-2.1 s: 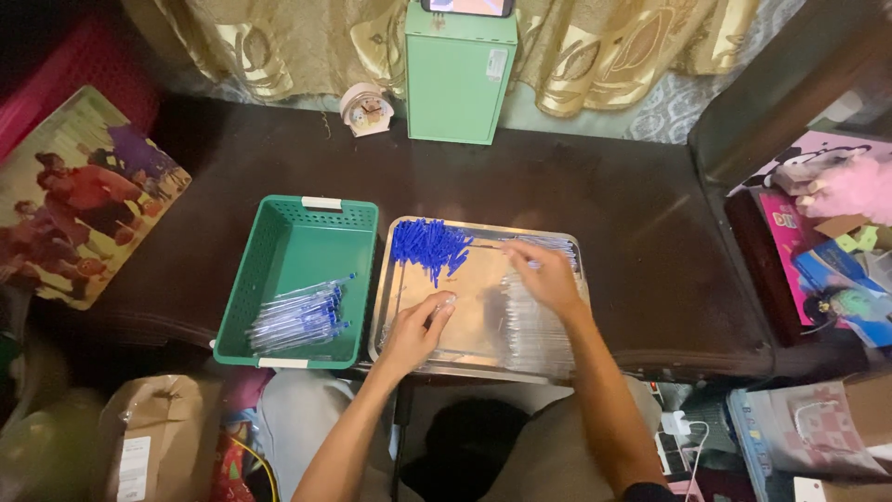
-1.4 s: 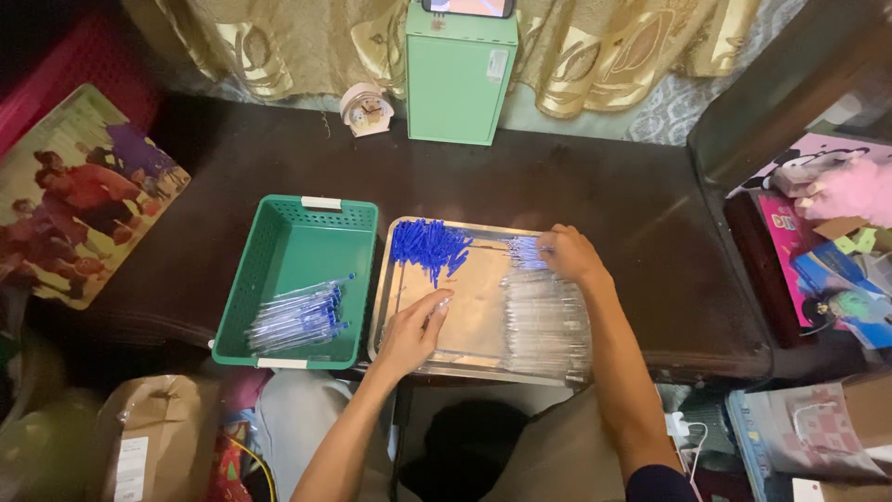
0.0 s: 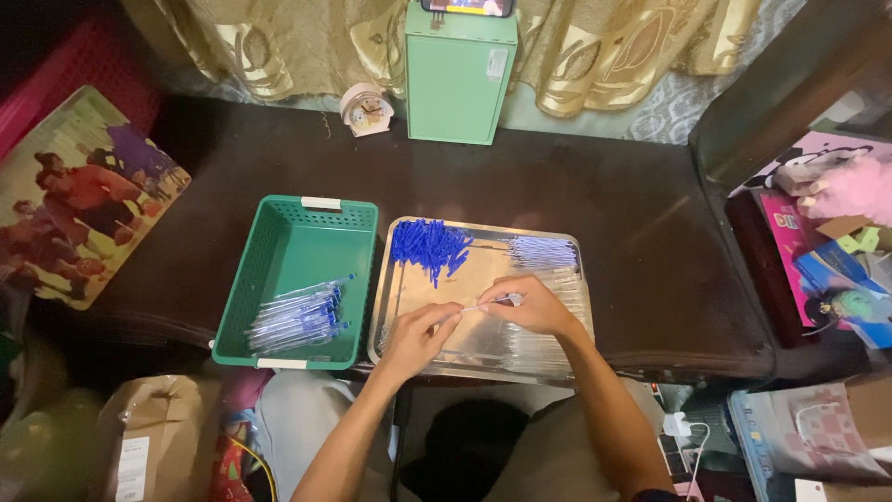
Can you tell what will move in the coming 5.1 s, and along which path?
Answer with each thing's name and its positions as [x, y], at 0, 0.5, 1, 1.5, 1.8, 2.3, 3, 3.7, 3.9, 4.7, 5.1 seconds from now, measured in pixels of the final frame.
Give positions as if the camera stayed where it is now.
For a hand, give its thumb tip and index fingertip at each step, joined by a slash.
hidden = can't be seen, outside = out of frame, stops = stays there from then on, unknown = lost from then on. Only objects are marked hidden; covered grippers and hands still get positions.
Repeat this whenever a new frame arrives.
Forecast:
thin ink refill: [486, 303] [481, 303] [476, 306] [450, 310] hidden hidden hidden hidden hidden hidden hidden
blue pen clicker top: hidden hidden hidden hidden hidden hidden hidden hidden [462, 248] [460, 264] [463, 296]
left hand: [457, 319]/[462, 312] [456, 317]/[463, 310] [457, 320]/[463, 312] [453, 318]/[457, 308] [449, 313]/[459, 309] [452, 314]/[459, 309] [452, 318]/[460, 311] [452, 318]/[460, 312] [451, 318]/[460, 311] [442, 309]/[448, 302] [443, 311]/[446, 302]
right hand: [485, 313]/[479, 308] [485, 310]/[477, 290] [469, 313]/[465, 281] [471, 308]/[465, 284] [471, 282]/[470, 265] [467, 264]/[462, 246] [477, 261]/[467, 249] [474, 256]/[468, 251] [469, 254]/[460, 250] [470, 275]/[452, 252] [468, 300]/[453, 292]

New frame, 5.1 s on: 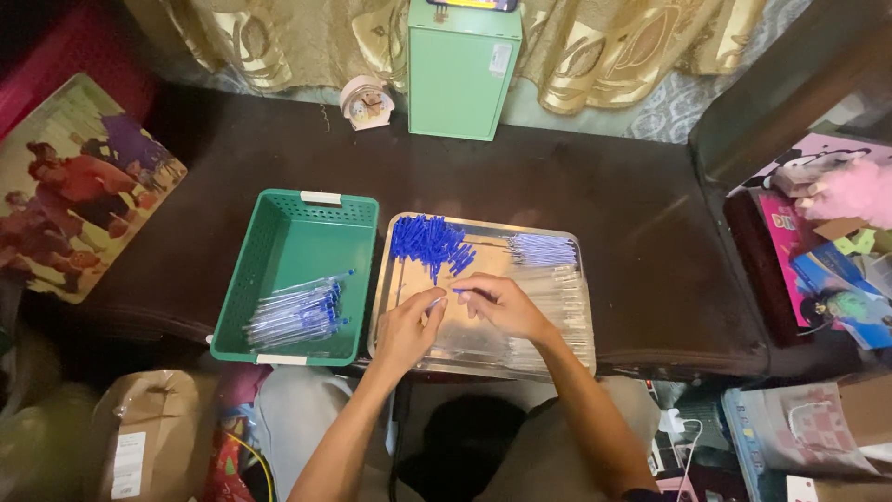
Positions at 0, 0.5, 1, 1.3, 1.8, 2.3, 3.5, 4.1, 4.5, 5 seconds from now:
clear pen barrel: [426, 310] [428, 309] [430, 312] [435, 311] [439, 315] [439, 313] [294, 293] [294, 293] hidden hidden
blue pen clicker top: [463, 290] [462, 294] [458, 296] [455, 301] [450, 311] [447, 307] [321, 287] [322, 288] hidden hidden
left hand: [442, 305]/[446, 296] [445, 307]/[446, 297] [448, 311]/[447, 303] [449, 313]/[445, 306] [446, 319]/[448, 312] [449, 314]/[453, 307] [300, 305]/[310, 304] [300, 308]/[304, 301] [466, 322]/[478, 315] [539, 326]/[540, 317]
right hand: [468, 295]/[453, 286] [455, 302]/[451, 295] [455, 302]/[448, 294] [449, 305]/[444, 296] [445, 316]/[438, 290] [456, 310]/[441, 283] [481, 285]/[467, 274] [492, 274]/[478, 268] [541, 245]/[532, 235] [556, 242]/[550, 235]

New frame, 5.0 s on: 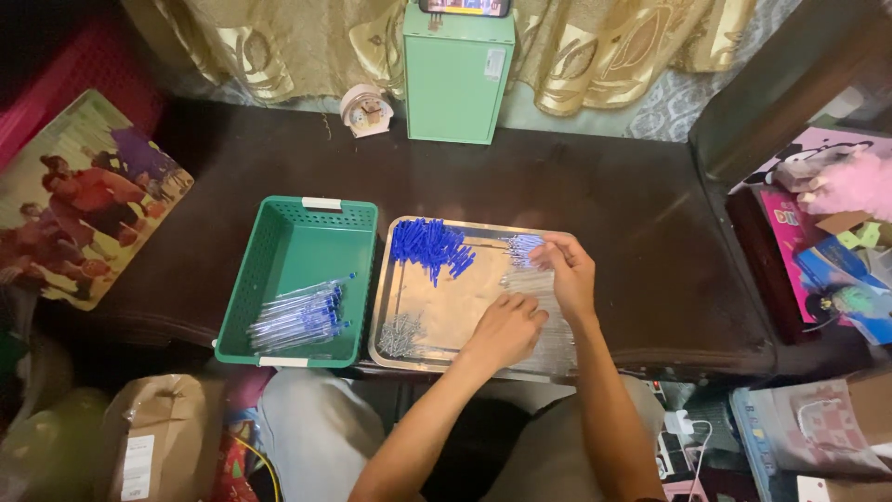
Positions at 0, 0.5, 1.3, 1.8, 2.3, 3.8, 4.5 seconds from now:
clear pen barrel: hidden hidden hidden [438, 289] [423, 299] stops
left hand: [536, 328]/[538, 319] [544, 326]/[541, 316] [522, 324]/[526, 311] [431, 302]/[451, 277] [430, 307]/[436, 291] [430, 311]/[432, 302] [429, 310]/[429, 302]
right hand: [551, 244]/[545, 238] [546, 247]/[539, 240] [544, 248]/[538, 241] [464, 312]/[454, 303] [424, 357]/[427, 342] [425, 356]/[428, 350] [433, 354]/[433, 341]

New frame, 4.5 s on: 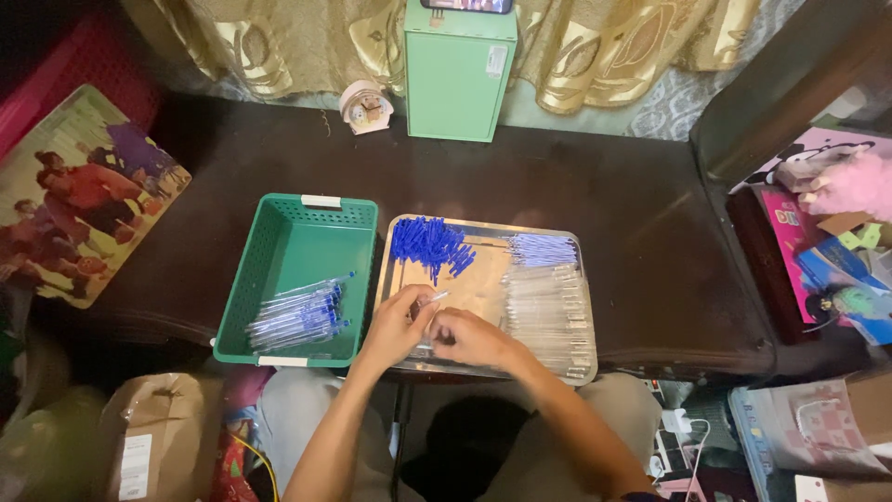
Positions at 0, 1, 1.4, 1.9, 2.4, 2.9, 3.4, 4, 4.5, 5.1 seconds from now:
small metal spring: [431, 335] [455, 293] [448, 299] [450, 303] hidden hidden hidden hidden hidden hidden
thin ink refill: hidden hidden hidden hidden hidden hidden hidden hidden [527, 244] [478, 292]
right hand: [438, 352]/[438, 339] [463, 305]/[457, 295] [457, 306]/[451, 301] [458, 307]/[451, 302] [460, 302]/[453, 288] [536, 255]/[533, 244] [556, 258]/[552, 252] [555, 259]/[554, 258] [533, 256]/[531, 253] [490, 293]/[487, 290]

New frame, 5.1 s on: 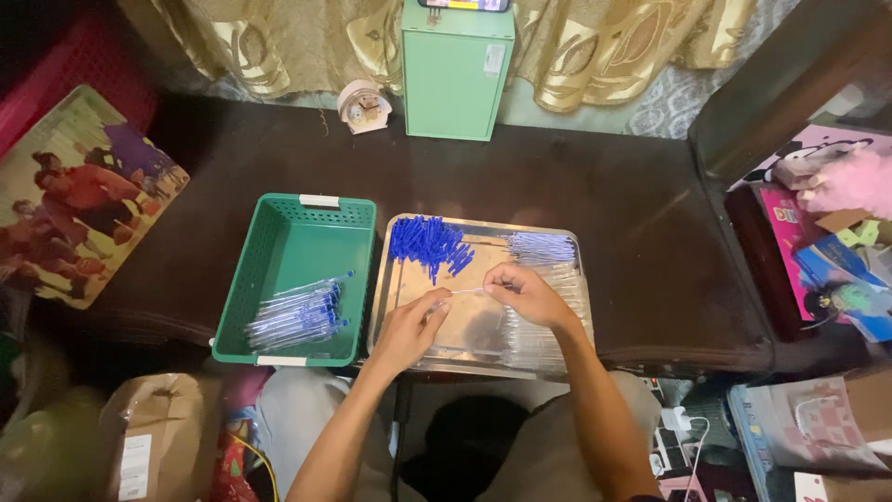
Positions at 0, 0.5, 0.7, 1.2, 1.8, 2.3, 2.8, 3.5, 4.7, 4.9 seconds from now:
thin ink refill: [477, 290] [473, 294] [470, 297] [450, 298] hidden hidden hidden hidden hidden hidden
blue pen clicker top: hidden hidden hidden hidden hidden hidden hidden [463, 248] [455, 296] [454, 298]
right hand: [489, 291]/[486, 288] [482, 296]/[479, 292] [480, 297]/[477, 290] [475, 303]/[469, 282] [477, 289]/[470, 272] [479, 273]/[468, 251] [476, 266]/[471, 261] [470, 270]/[465, 263] [465, 301]/[448, 296] [466, 301]/[449, 297]

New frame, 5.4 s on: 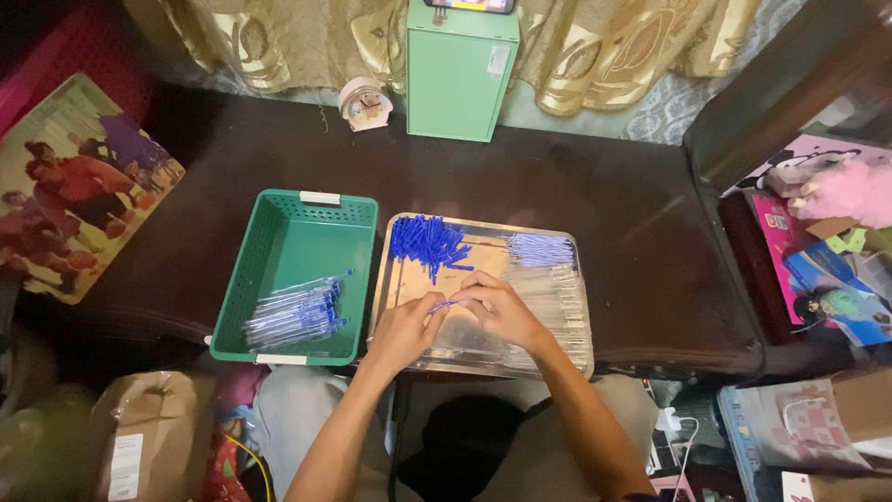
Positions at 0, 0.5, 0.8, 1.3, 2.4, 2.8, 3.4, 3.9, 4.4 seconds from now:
clear pen barrel: [429, 311] [428, 314] [428, 312] [430, 304] [295, 301] hidden hidden hidden hidden
blue pen clicker top: [447, 304] [442, 307] [439, 307] [444, 299] [324, 291] hidden hidden hidden hidden
left hand: [443, 311]/[443, 304] [443, 318]/[444, 307] [442, 315]/[438, 304] [442, 308]/[442, 300] [310, 319]/[318, 315] [315, 314]/[325, 305] [544, 344]/[543, 324] [548, 346]/[541, 330] [549, 346]/[537, 336]
right hand: [460, 304]/[451, 302] [450, 310]/[453, 306] [445, 309]/[445, 300] [452, 301]/[454, 290] [508, 261]/[508, 251] [510, 258]/[509, 249] [531, 255]/[529, 247] stops

